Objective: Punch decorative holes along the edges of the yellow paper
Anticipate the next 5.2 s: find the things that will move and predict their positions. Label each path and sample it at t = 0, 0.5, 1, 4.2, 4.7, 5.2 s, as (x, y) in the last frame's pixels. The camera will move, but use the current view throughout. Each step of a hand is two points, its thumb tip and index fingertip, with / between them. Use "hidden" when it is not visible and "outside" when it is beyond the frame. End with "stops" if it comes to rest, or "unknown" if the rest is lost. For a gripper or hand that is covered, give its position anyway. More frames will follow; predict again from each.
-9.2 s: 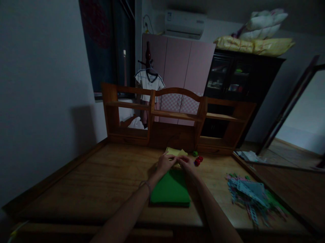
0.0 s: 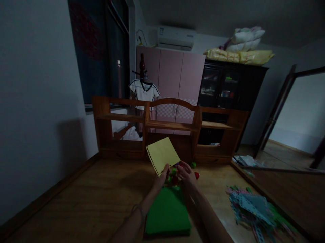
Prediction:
left hand: (168, 166)/(170, 173) (167, 165)/(167, 165) (170, 168)/(170, 166) unknown
right hand: (181, 168)/(181, 163) (174, 175)/(174, 169) (175, 175)/(174, 172) (177, 171)/(174, 171) (181, 167)/(177, 167) (182, 167)/(177, 170)

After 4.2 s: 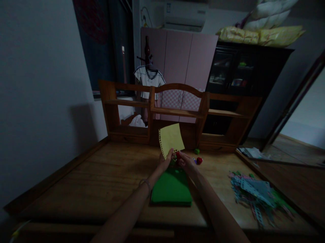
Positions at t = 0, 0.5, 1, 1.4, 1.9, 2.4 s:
right hand: (181, 154)/(178, 154) (185, 150)/(181, 151) (186, 150)/(181, 153) (187, 148)/(183, 150) (188, 148)/(181, 152) (189, 149)/(184, 150)

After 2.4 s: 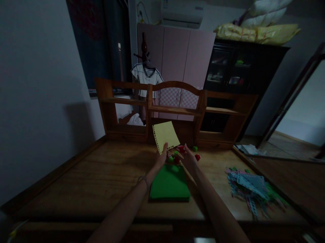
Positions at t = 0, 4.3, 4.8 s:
yellow paper sheet: (166, 136) (173, 141) (173, 141)
left hand: (167, 145)/(170, 154) (176, 151)/(175, 149) unknown
right hand: (187, 146)/(182, 147) (181, 151)/(180, 152) (180, 151)/(180, 153)

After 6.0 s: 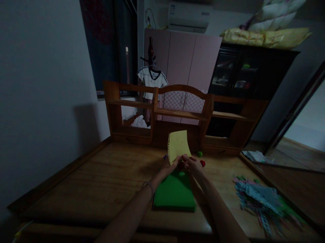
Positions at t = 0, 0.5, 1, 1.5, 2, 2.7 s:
yellow paper sheet: (179, 146) (179, 146) (179, 146) (179, 147) (179, 148) (169, 142)

